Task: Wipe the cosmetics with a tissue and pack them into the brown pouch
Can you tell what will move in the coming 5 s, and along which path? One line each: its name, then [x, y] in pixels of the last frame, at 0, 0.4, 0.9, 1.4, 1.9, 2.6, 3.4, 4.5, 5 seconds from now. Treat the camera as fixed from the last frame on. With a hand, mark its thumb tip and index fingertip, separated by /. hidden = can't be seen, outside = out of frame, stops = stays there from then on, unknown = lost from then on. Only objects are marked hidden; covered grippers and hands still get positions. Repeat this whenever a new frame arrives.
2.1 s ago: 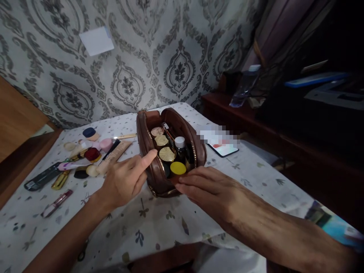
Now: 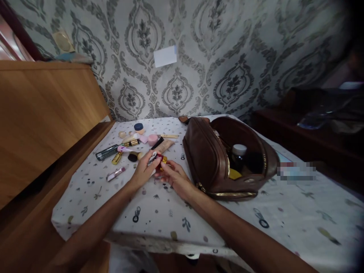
red and amber jar with gold band: [160, 159] [162, 165] [156, 170] [156, 171] [150, 173] [155, 166] [157, 166] [162, 164] [164, 165]
white tissue: [152, 158] [158, 169] [149, 179] [151, 181] [146, 181] [155, 179] [151, 175] [153, 179] [153, 180]
left hand: [159, 156]/[160, 155] [158, 159]/[162, 159] [158, 158]/[163, 163] [158, 157]/[158, 165] [153, 156]/[151, 164] [161, 162]/[160, 160] [151, 152]/[153, 157] [156, 154]/[164, 166] [156, 158]/[158, 160]
right hand: [161, 163]/[160, 162] [157, 168]/[162, 165] [156, 177]/[158, 163] [152, 181]/[157, 163] [151, 184]/[154, 166] [156, 176]/[161, 159] [157, 169]/[164, 165] [160, 173]/[160, 158] [156, 174]/[159, 163]

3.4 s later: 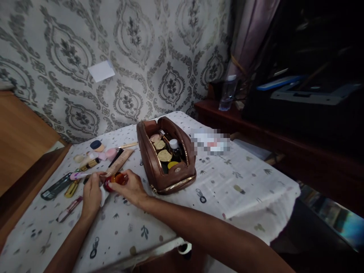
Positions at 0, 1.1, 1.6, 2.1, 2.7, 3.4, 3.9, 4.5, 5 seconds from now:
red and amber jar with gold band: [116, 181] [113, 181] [113, 182] [110, 186] [115, 187] [104, 196] [111, 184] [111, 180] [120, 181]
white tissue: [104, 195] [106, 199] [104, 200] [101, 203] [97, 191] [93, 192] [103, 178] [104, 176] [111, 177]
left hand: [96, 172]/[106, 174] [102, 172]/[118, 179] [103, 176]/[108, 177] [100, 173]/[106, 180] [88, 175]/[98, 174] [99, 177]/[111, 174] [101, 176]/[109, 171] [107, 181]/[111, 173] [111, 182]/[117, 169]
right hand: [106, 187]/[116, 179] [111, 190]/[109, 175] [107, 192]/[111, 179] [105, 200]/[108, 178] [106, 198]/[112, 185] [98, 209]/[102, 189] [101, 198]/[110, 179] [100, 193]/[112, 174] [113, 174]/[121, 174]

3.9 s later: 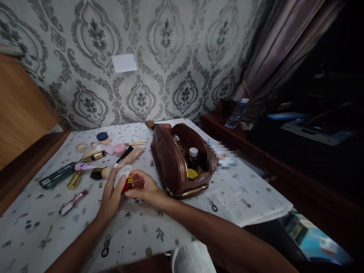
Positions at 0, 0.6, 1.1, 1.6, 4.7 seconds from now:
red and amber jar with gold band: [131, 183] [129, 177] [138, 180] [138, 172] [209, 136]
white tissue: [122, 175] [120, 172] [129, 174] [129, 178] [178, 157]
left hand: [123, 173]/[127, 168] [124, 178]/[126, 170] [130, 180]/[133, 167] [125, 179]/[130, 167] [184, 150]/[175, 153]
right hand: [124, 196]/[128, 176] [124, 192]/[131, 172] [136, 172]/[138, 172] [141, 165]/[135, 174] [205, 143]/[205, 132]

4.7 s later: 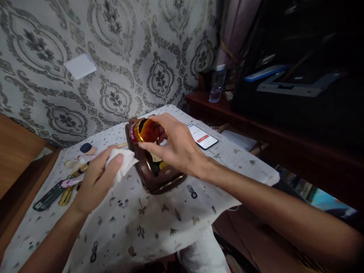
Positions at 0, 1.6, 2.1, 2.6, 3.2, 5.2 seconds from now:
red and amber jar with gold band: [146, 132] hidden [140, 153] hidden hidden [163, 163]
white tissue: [123, 162] hidden hidden [133, 158] hidden hidden
left hand: [123, 153]/[124, 157] [128, 161]/[138, 154] stops

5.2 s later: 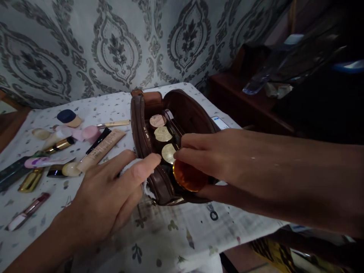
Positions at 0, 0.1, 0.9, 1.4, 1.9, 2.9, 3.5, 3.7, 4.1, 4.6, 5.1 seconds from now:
red and amber jar with gold band: [189, 174] [181, 176] [179, 182] [180, 184] [158, 113] [152, 108] stops
small pink jar: [91, 134] [91, 134] [91, 134] [91, 134] [91, 134] [91, 134] [91, 134] [91, 134] [91, 134] [94, 132] [80, 161]
white tissue: hidden hidden [154, 188] [154, 188] [151, 189] [146, 191] hidden hidden hidden hidden [65, 163]
right hand: [192, 181]/[190, 181] [183, 183]/[180, 181] [189, 191]/[189, 191] [190, 199]/[187, 194] [162, 130]/[159, 118] [151, 109]/[149, 106] [59, 236]/[79, 241] [70, 205]/[86, 214] [78, 189]/[85, 194] [84, 191]/[86, 197] [82, 188]/[92, 156]

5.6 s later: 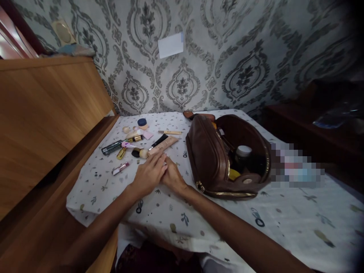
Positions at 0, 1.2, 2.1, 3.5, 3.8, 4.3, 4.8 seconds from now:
white tissue: hidden [156, 161] [147, 158] [151, 164] [149, 162] [153, 176] hidden
left hand: [164, 165]/[166, 156] [166, 163]/[156, 146] [151, 156]/[153, 148] [162, 167]/[156, 150] [164, 166]/[156, 151] [164, 171]/[158, 169] unknown
right hand: [155, 170]/[155, 160] [162, 156]/[160, 156] [159, 160]/[156, 156] [161, 162]/[162, 157] [155, 167]/[159, 154] [153, 169]/[157, 151] [155, 168]/[157, 152]

